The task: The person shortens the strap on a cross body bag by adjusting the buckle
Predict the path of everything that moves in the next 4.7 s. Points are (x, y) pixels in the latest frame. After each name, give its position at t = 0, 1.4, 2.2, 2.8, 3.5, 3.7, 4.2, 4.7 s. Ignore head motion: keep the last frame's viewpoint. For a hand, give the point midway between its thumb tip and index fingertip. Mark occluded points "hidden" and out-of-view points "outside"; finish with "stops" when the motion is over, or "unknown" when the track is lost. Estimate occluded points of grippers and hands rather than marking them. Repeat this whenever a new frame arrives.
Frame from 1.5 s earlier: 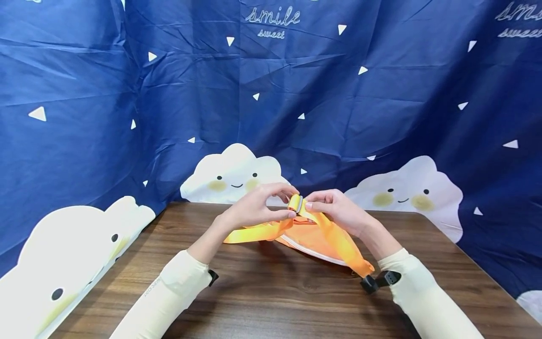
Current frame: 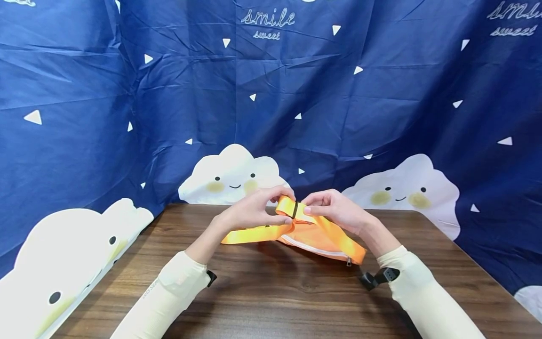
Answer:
left hand: (298, 213) (299, 211) (296, 207) (292, 213) (300, 204) (297, 201) (299, 209) (295, 202)
right hand: (308, 211) (303, 210) (306, 198) (318, 192) (304, 205) (308, 205) (304, 208) (309, 207)

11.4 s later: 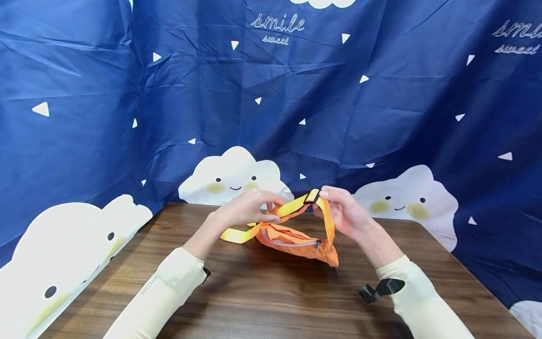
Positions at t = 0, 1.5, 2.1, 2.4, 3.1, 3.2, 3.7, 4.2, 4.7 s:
left hand: (287, 216) (303, 213) (301, 211) (302, 213) (301, 215) (302, 216) (298, 212) (301, 219) (297, 208)
right hand: (326, 197) (307, 213) (308, 212) (307, 212) (307, 214) (306, 214) (312, 213) (304, 214) (311, 214)

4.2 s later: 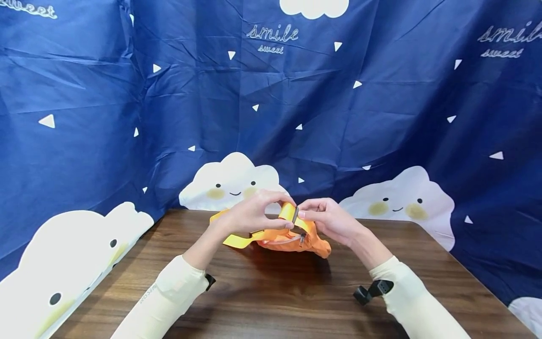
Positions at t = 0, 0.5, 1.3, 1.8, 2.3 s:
orange cross body bag with yellow strap: (290, 238) (290, 235) (288, 235) (291, 234) (309, 231)
left hand: (299, 220) (294, 209) (297, 220) (299, 217) (294, 220)
right hand: (302, 215) (309, 215) (307, 212) (308, 206) (329, 189)

